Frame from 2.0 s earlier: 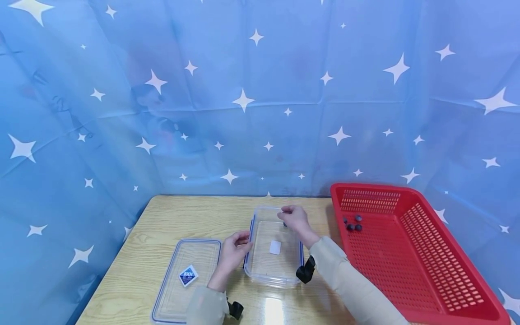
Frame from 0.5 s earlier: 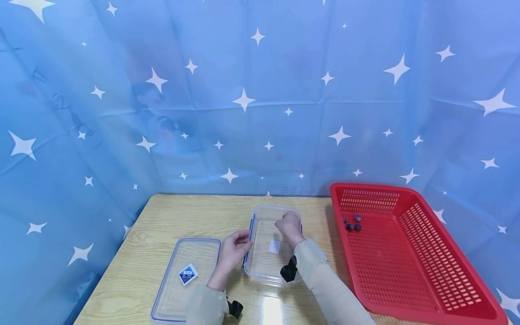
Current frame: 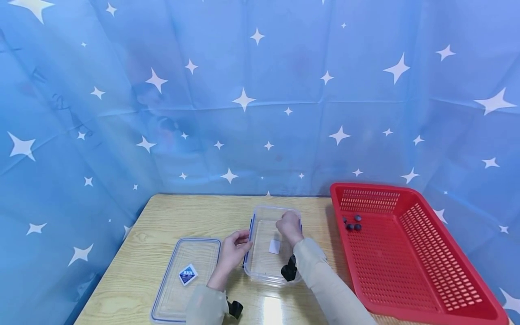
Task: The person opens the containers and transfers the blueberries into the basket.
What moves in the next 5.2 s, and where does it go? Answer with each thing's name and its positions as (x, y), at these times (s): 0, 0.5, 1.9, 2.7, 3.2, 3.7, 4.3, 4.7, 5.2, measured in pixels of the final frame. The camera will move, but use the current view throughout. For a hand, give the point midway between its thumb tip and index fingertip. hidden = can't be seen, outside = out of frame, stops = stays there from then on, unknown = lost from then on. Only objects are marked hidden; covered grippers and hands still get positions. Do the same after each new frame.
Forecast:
dark blueberry: hidden hidden hidden (278, 205) (288, 199) (307, 191) (340, 194) (357, 203) (377, 210)
right hand: (290, 224) (290, 225) (277, 227) (285, 207) (296, 200) (315, 193) (346, 197) (364, 206) (383, 212)

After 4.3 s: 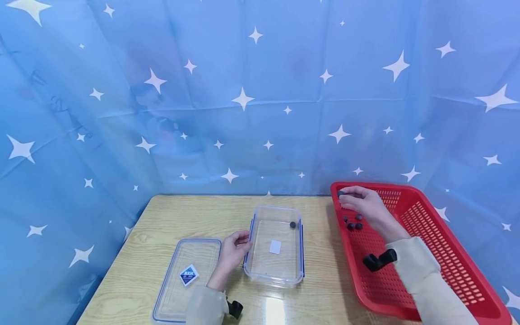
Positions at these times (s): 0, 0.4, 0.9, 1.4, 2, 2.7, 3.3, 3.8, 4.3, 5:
dark blueberry: (340, 193) (357, 202) (378, 209) (385, 213) (366, 221) stops
right hand: (347, 196) (365, 205) (384, 210) (393, 215) (389, 208) (348, 191) (316, 192) (299, 200) (292, 209) (289, 219)

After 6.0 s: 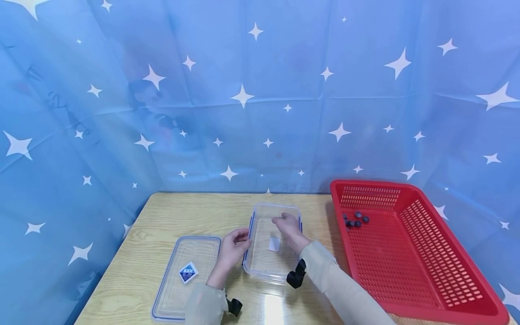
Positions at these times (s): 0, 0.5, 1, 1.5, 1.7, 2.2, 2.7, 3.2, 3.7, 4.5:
dark blueberry: hidden (277, 220) (271, 220) (267, 219) (267, 219) (265, 219) (265, 220) (264, 217) (274, 202) (326, 194)
right hand: (285, 217) (286, 218) (279, 218) (274, 220) (273, 221) (272, 222) (271, 222) (271, 219) (282, 202) (332, 192)

